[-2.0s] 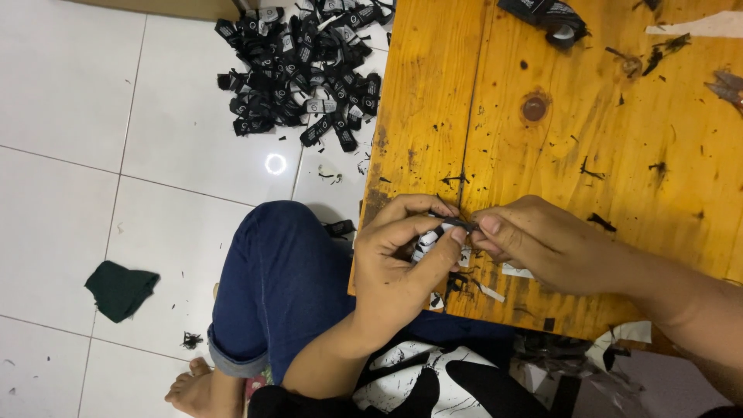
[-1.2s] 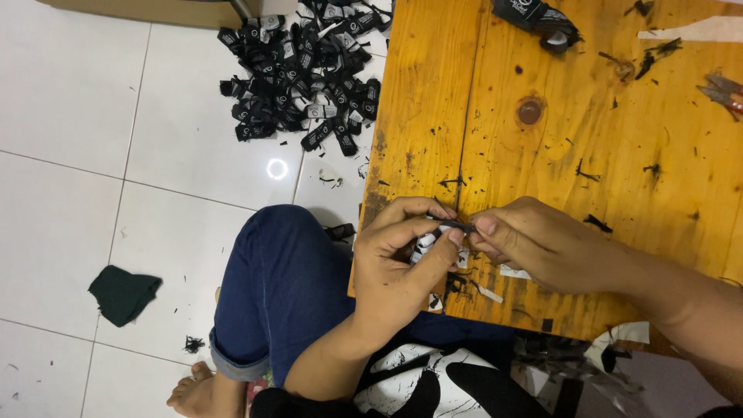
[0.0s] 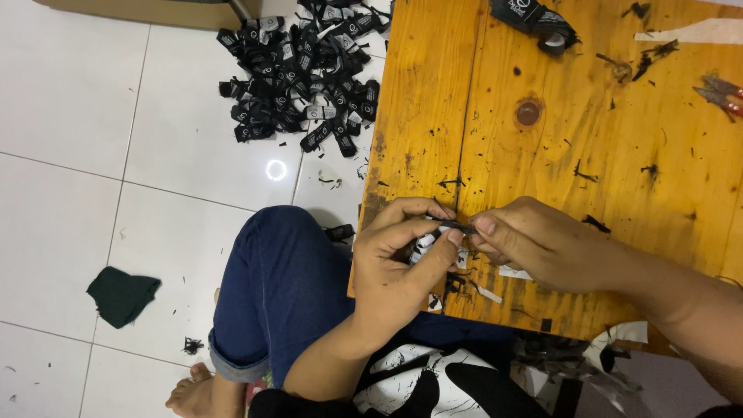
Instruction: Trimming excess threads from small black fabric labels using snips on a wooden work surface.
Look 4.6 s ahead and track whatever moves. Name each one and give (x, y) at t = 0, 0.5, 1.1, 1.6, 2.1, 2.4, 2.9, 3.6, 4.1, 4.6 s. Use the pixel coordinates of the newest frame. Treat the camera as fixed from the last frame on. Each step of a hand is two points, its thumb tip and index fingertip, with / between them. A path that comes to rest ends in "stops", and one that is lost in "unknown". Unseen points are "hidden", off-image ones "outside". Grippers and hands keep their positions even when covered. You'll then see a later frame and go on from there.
black and white fabric label: (431, 242) (431, 242) (433, 246) (433, 245) (432, 245) (433, 244) (450, 235) (451, 228) (456, 227) (458, 227)
black-bladed thread snips: (469, 229) (469, 229) (468, 231) (468, 230) (468, 230) (486, 214) (519, 208) (525, 267) (533, 209) (540, 212)
left hand: (459, 234)/(462, 241) (457, 233)/(461, 239) (462, 237)/(462, 233) (465, 238)/(467, 235) (465, 237)/(467, 235) (461, 237)/(466, 233) (429, 235)/(458, 212) (448, 232)/(462, 205) (464, 244)/(444, 208) (463, 241)/(461, 220)
right hand: (478, 223)/(508, 263) (477, 223)/(509, 261) (476, 225)/(504, 266) (476, 228)/(504, 269) (475, 225)/(506, 265) (492, 204)/(500, 249) (476, 223)/(466, 209) (476, 260)/(469, 269) (468, 229)/(496, 226) (479, 221)/(480, 212)

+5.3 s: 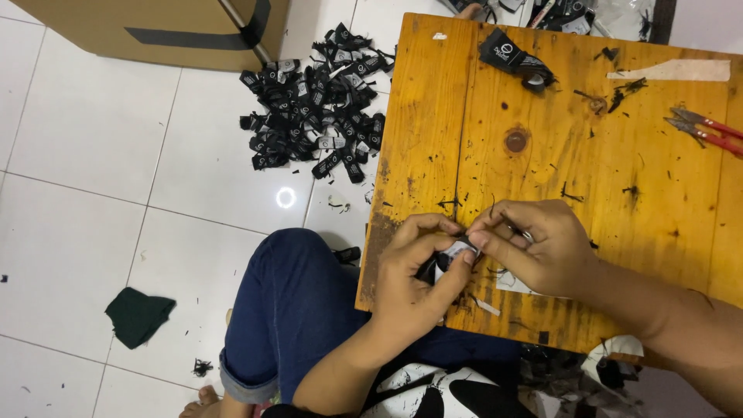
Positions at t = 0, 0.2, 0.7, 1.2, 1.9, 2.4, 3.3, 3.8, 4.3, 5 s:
black and white fabric label: (453, 253) (451, 252) (451, 254) (444, 242) (446, 250) (441, 244) (437, 248) (439, 248) (441, 250) (443, 252)
black-bladed thread snips: (521, 232) (516, 230) (516, 212) (543, 209) (529, 207) (478, 241) (469, 243) stops
left hand: (468, 255)/(464, 247) (465, 250)/(463, 249) (468, 254)/(468, 256) (451, 241)/(455, 239) (460, 250)/(462, 242) (454, 243)/(458, 241) (453, 244)/(456, 248) (456, 246)/(458, 249) (458, 248)/(460, 247) (465, 250)/(470, 259)
right hand: (472, 240)/(471, 238) (475, 235)/(476, 238) (486, 234)/(492, 253) (486, 235)/(485, 212) (492, 228)/(489, 232) (483, 234)/(489, 275) (477, 237)/(504, 274) stops

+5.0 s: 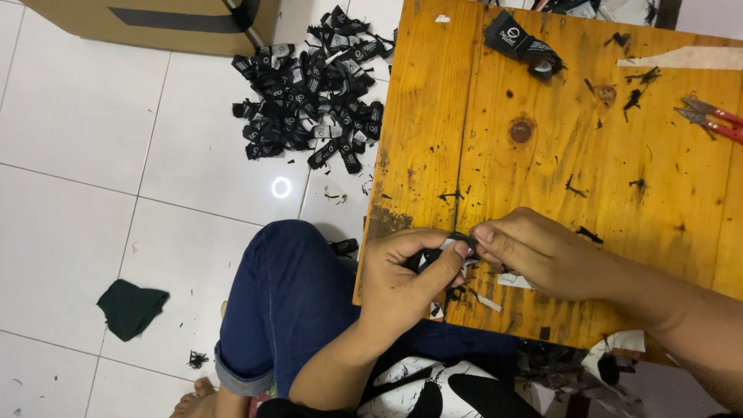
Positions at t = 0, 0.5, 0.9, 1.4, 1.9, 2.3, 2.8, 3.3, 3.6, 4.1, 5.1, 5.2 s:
black and white fabric label: (445, 248) (445, 249) (446, 248) (449, 251) (449, 251) (457, 238) (455, 234) (458, 235) (463, 238) (461, 250) stops
black-bladed thread snips: (474, 242) (474, 242) (475, 241) (476, 243) (476, 242) (529, 208) (522, 266) (539, 226) (540, 225) (530, 211) (560, 206) (597, 170)
left hand: (468, 247)/(472, 256) (468, 247)/(470, 254) (468, 248)/(472, 255) (470, 250)/(475, 255) (467, 249)/(474, 256) (450, 237)/(456, 230) (451, 249)/(454, 222) (460, 259)/(439, 223) (462, 255)/(459, 233) (461, 250)/(456, 246) (472, 255)/(473, 259) (465, 251)/(466, 254)
right hand: (476, 232)/(507, 270) (477, 232)/(509, 271) (479, 234)/(510, 272) (482, 221)/(514, 272) (478, 222)/(510, 273) (482, 238)/(488, 213) (466, 280)/(464, 268) (478, 229)/(483, 220) (487, 232)/(484, 224) (488, 229)/(474, 214) (508, 210)/(500, 212) (545, 172)/(537, 170)

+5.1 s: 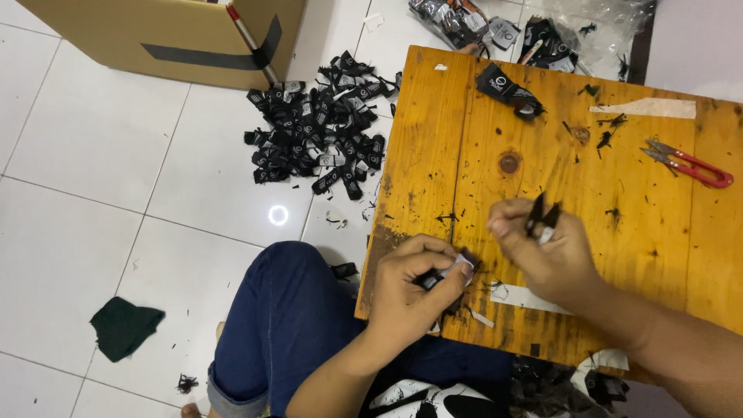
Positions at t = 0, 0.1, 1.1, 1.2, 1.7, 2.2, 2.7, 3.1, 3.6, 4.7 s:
black and white fabric label: (455, 267) (457, 264) (443, 261) (443, 261) (434, 257) (430, 260) (431, 261) (433, 261) (441, 262) (447, 263)
black-bladed thread snips: (542, 224) (573, 194) (521, 229) (520, 225) (472, 245) (466, 252) (465, 254) (467, 254) stops
left hand: (466, 266)/(467, 270) (460, 262)/(461, 265) (462, 261)/(456, 257) (462, 261)/(463, 262) (452, 253)/(457, 255) (451, 253)/(454, 259) (452, 257)/(453, 250) (455, 258)/(457, 253) (448, 253)/(457, 254) (462, 261)/(470, 271)
right hand: (498, 228)/(491, 229) (530, 196)/(523, 194) (485, 231)/(485, 245) (492, 234)/(493, 251) (479, 240)/(480, 278) (472, 248)/(495, 284) (473, 247)/(500, 282) stops

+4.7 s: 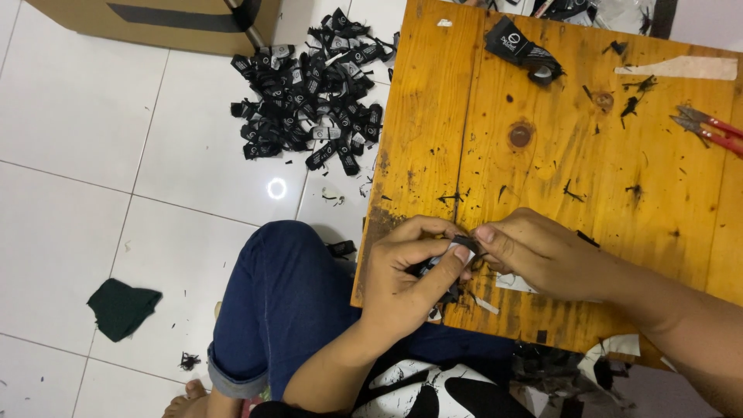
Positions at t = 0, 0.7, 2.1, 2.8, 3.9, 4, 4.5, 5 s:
black and white fabric label: (450, 253) (451, 253) (450, 252) (451, 253) (447, 233) (451, 235) (453, 239) (455, 249)
black-bladed thread snips: (477, 242) (477, 242) (479, 235) (479, 241) (528, 257) (535, 229) (535, 232) (530, 228)
left hand: (468, 251)/(476, 262) (468, 251)/(475, 262) (464, 247)/(472, 251) (465, 248)/(474, 253) (451, 243)/(436, 192) (455, 247)/(438, 194) (460, 248)/(452, 228) (465, 251)/(463, 235)
right hand: (478, 233)/(510, 271) (478, 234)/(514, 269) (483, 228)/(502, 270) (477, 233)/(506, 275) (476, 269)/(479, 270) (480, 237)/(487, 237) (471, 244)/(479, 238) (474, 249)/(475, 239)

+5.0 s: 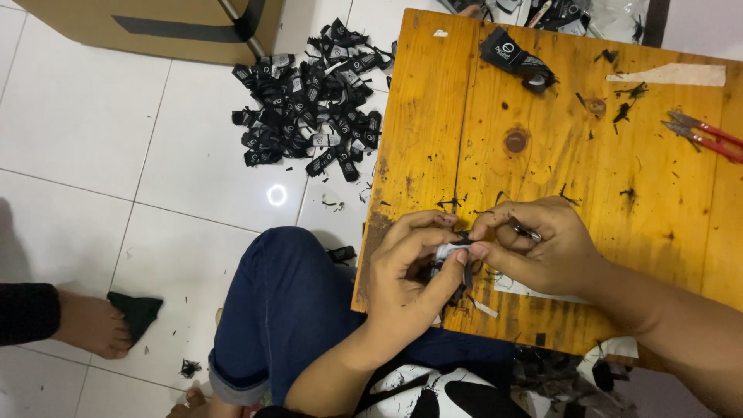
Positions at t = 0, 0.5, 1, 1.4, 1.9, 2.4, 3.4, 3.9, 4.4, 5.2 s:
black and white fabric label: (453, 252) (448, 255) (450, 258) (449, 259) (445, 257) stops
black-bladed thread snips: (526, 231) (527, 217) (525, 216) (516, 227) (515, 224) (586, 157) (471, 241) stops
right hand: (472, 252)/(473, 242) (485, 234)/(480, 235) (480, 234)/(479, 236) (471, 245)/(466, 241) (475, 238)/(472, 244) (543, 163)/(536, 168) (480, 236)/(500, 274) (477, 239)/(472, 274) (475, 239)/(483, 275) (476, 242)/(475, 277)

